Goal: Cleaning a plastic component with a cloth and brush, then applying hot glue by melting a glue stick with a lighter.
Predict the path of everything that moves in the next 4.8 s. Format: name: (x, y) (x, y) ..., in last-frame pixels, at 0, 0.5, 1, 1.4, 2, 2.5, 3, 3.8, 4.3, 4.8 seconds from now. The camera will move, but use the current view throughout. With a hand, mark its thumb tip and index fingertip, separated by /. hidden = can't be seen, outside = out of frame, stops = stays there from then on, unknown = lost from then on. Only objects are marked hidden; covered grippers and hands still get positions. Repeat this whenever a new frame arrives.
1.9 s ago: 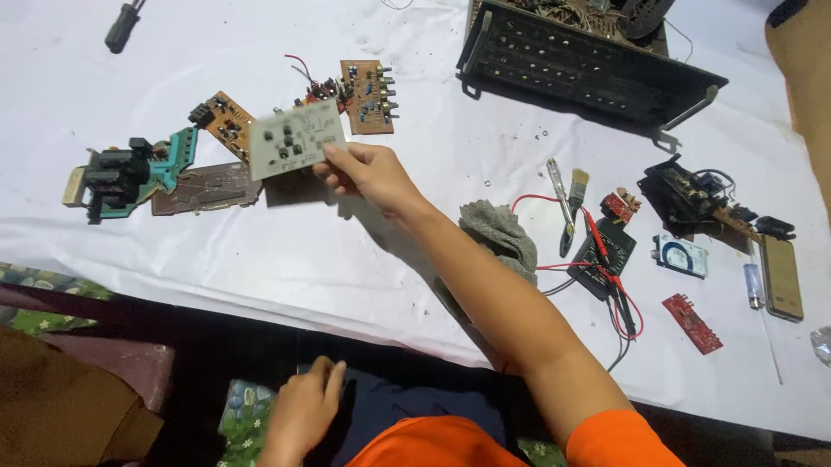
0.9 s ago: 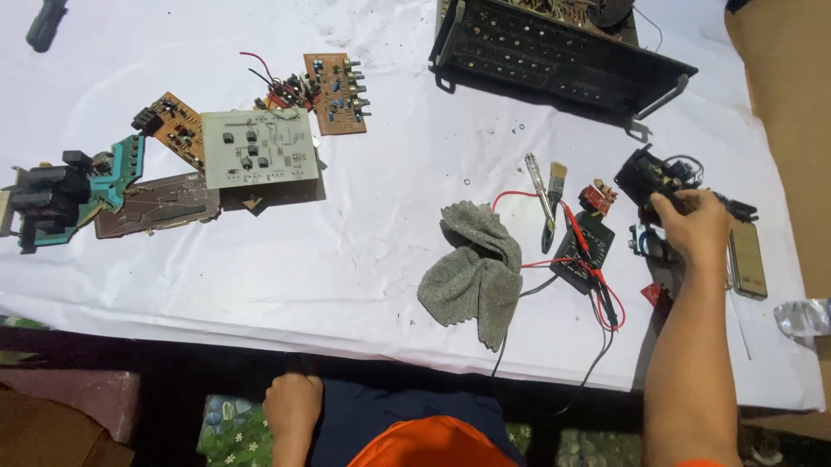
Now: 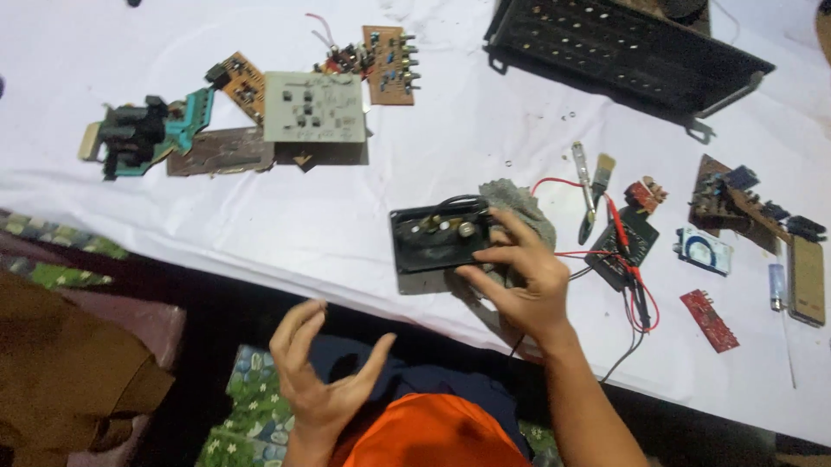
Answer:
black plastic component: (441, 237) (401, 265) (388, 250) (388, 251) (377, 235) (383, 230) (385, 233) stops
grey cloth: (517, 227) (517, 227) (516, 223) (479, 241) (423, 228) (427, 221) (500, 225) (435, 216) (435, 229) (478, 229)
left hand: (387, 332)/(320, 318) (426, 301)/(362, 221) (416, 277)/(364, 221) (449, 316)/(340, 205) (431, 276)/(357, 216) (416, 270)/(372, 227) (422, 273)/(372, 228) (415, 272)/(375, 227) (395, 271)/(371, 233) (421, 266)/(373, 232)
right hand: (462, 267)/(479, 255) (436, 279)/(446, 268) (485, 255)/(509, 216) (495, 239)/(496, 219) (428, 259)/(409, 241) (429, 256)/(417, 239) (510, 228)/(514, 200) (419, 245)/(405, 239) (410, 287)/(391, 278) (509, 234)/(489, 217)

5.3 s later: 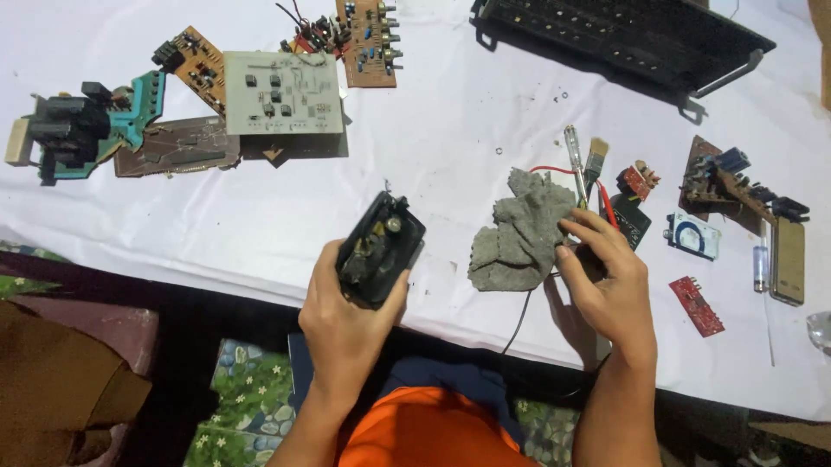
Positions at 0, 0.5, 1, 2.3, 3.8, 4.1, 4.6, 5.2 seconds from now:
black plastic component: (380, 250) (390, 235) (388, 231) (377, 228) (377, 226) (378, 227) (373, 228) (369, 228)
paintbrush with black handle: (590, 178) (588, 174) (618, 125) (432, 242) (432, 243) (437, 237) (446, 206) (441, 213)
left hand: (400, 273)/(345, 245) (408, 266)/(364, 229) (406, 262)/(358, 224) (399, 265)/(347, 223) (395, 259)/(344, 222) stops
right hand: (563, 250)/(562, 225) (582, 168)/(596, 190) (611, 133)/(628, 133) (430, 231)/(425, 249) (428, 228)/(425, 246) (430, 230)/(426, 246) (445, 199)/(434, 209) (444, 205)/(434, 218)

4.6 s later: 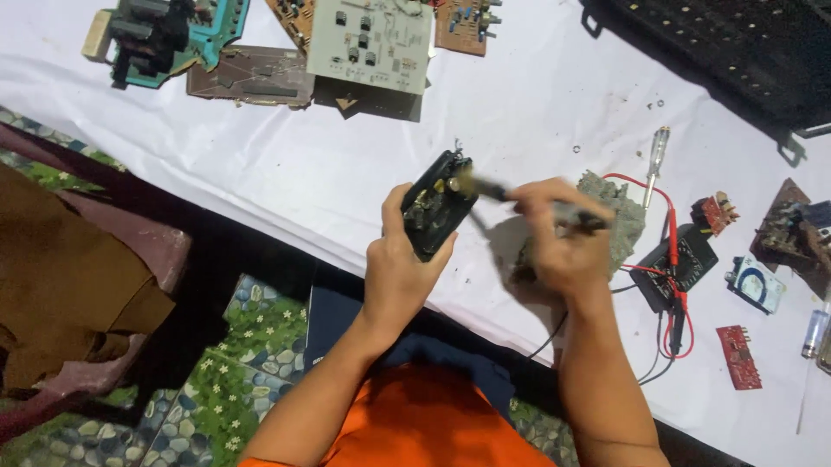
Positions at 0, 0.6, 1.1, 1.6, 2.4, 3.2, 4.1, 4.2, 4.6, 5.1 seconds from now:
black plastic component: (438, 205) (434, 204) (436, 202) (436, 203) (454, 195) (439, 198) (448, 211) stops
paintbrush with black handle: (526, 200) (520, 206) (507, 233) (504, 230) (523, 239) (527, 215) (550, 199) (527, 208) (562, 193) (559, 194)
left hand: (454, 239)/(409, 187) (455, 238)/(408, 190) (446, 243)/(406, 190) (442, 235)/(412, 190) (429, 238)/(438, 194) (448, 232)/(416, 181) (464, 245)/(419, 188) stops
right hand: (526, 192)/(509, 200) (524, 198)/(508, 209) (510, 220)/(494, 241) (500, 224)/(486, 235) (528, 229)/(510, 240) (530, 208)/(513, 221) (562, 183)/(541, 198) (529, 193)/(516, 209) (569, 179)/(545, 190) (558, 179)/(541, 192)

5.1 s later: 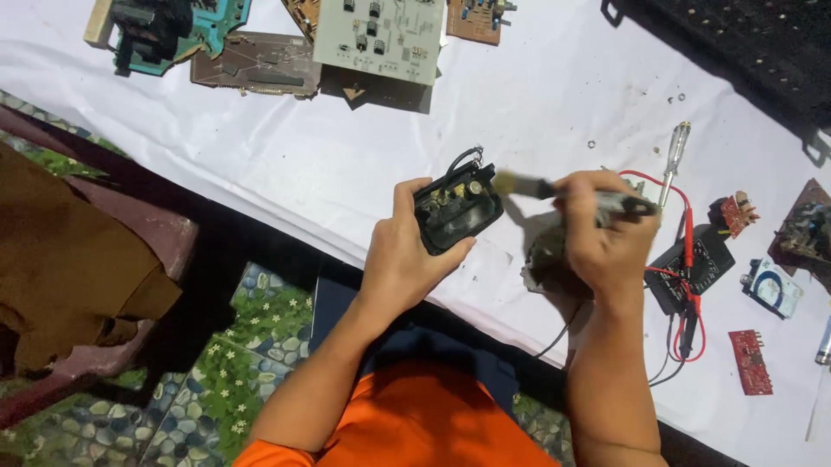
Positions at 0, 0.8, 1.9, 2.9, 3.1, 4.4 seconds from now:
black plastic component: (458, 208) (457, 205) (484, 180) (497, 193) stops
paintbrush with black handle: (571, 193) (593, 192) (553, 211) (537, 250) (512, 249) (627, 219)
left hand: (472, 244)/(426, 186) (458, 237)/(437, 178) (464, 232)/(476, 191) (475, 241)/(482, 188) (483, 246)/(469, 177) (494, 224)/(459, 189)
right hand: (571, 178)/(553, 191) (608, 178)/(582, 184) (525, 191)/(526, 153) (496, 246)/(499, 241) (486, 243)/(495, 243) (614, 193)/(566, 193)

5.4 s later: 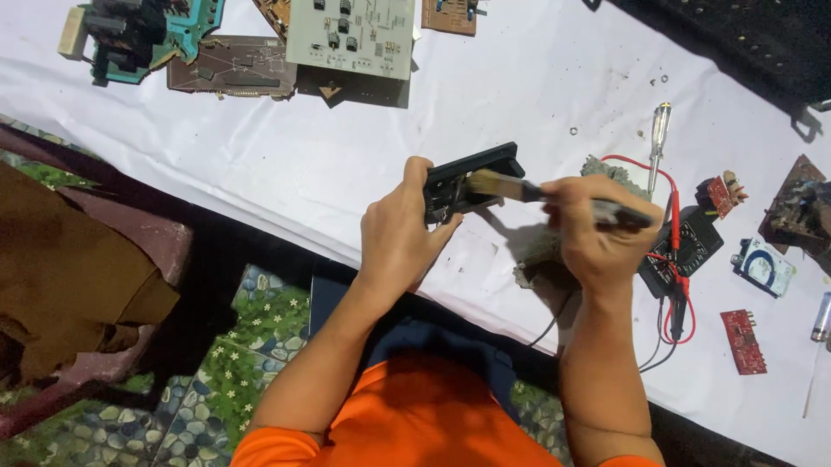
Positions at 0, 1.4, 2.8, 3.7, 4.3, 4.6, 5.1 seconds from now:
black plastic component: (469, 184) (471, 182) (470, 181) (463, 164) stops
paintbrush with black handle: (556, 198) (568, 198) (572, 205) (558, 191) (546, 190) (554, 192) (604, 186)
left hand: (454, 222)/(432, 183) (455, 219)/(436, 178) (458, 217)/(436, 177) (466, 200)/(433, 135) stops
right hand: (560, 176)/(543, 196) (557, 189)/(553, 197) (568, 189)/(554, 204) (548, 182)/(540, 190) (535, 184)/(529, 195) (544, 182)/(535, 193) (579, 160)/(566, 187)

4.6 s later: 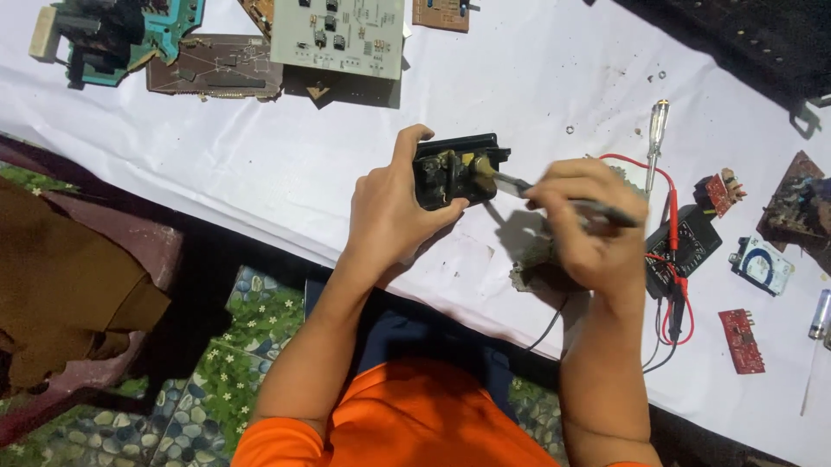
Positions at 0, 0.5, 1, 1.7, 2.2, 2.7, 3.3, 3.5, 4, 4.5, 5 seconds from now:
black plastic component: (456, 171) (456, 171) (451, 175) (453, 175) (471, 187) (469, 194) (453, 186) (450, 184) (450, 181) stops
paintbrush with black handle: (551, 196) (603, 190) (512, 183) (505, 186) (522, 209) (523, 212) (587, 199) (594, 202) (507, 222) (507, 222) (517, 215)
left hand: (463, 211)/(430, 139) (461, 209)/(429, 142) (458, 209)/(423, 158) (458, 210)/(425, 157) (441, 219)/(452, 202) (449, 230)/(457, 219) (451, 224)/(409, 157) (457, 221)/(400, 136) (456, 222)/(404, 137) (458, 224)/(422, 171) (458, 221)/(421, 169)
right hand: (541, 186)/(531, 197) (576, 163)/(564, 190) (475, 171)/(481, 154) (476, 174)/(478, 161) (490, 187)/(490, 173) (511, 187)/(495, 208) (643, 177)/(576, 172) (658, 186)/(588, 190) (499, 206)/(492, 218) (501, 201)/(497, 232) (510, 194)/(500, 218)

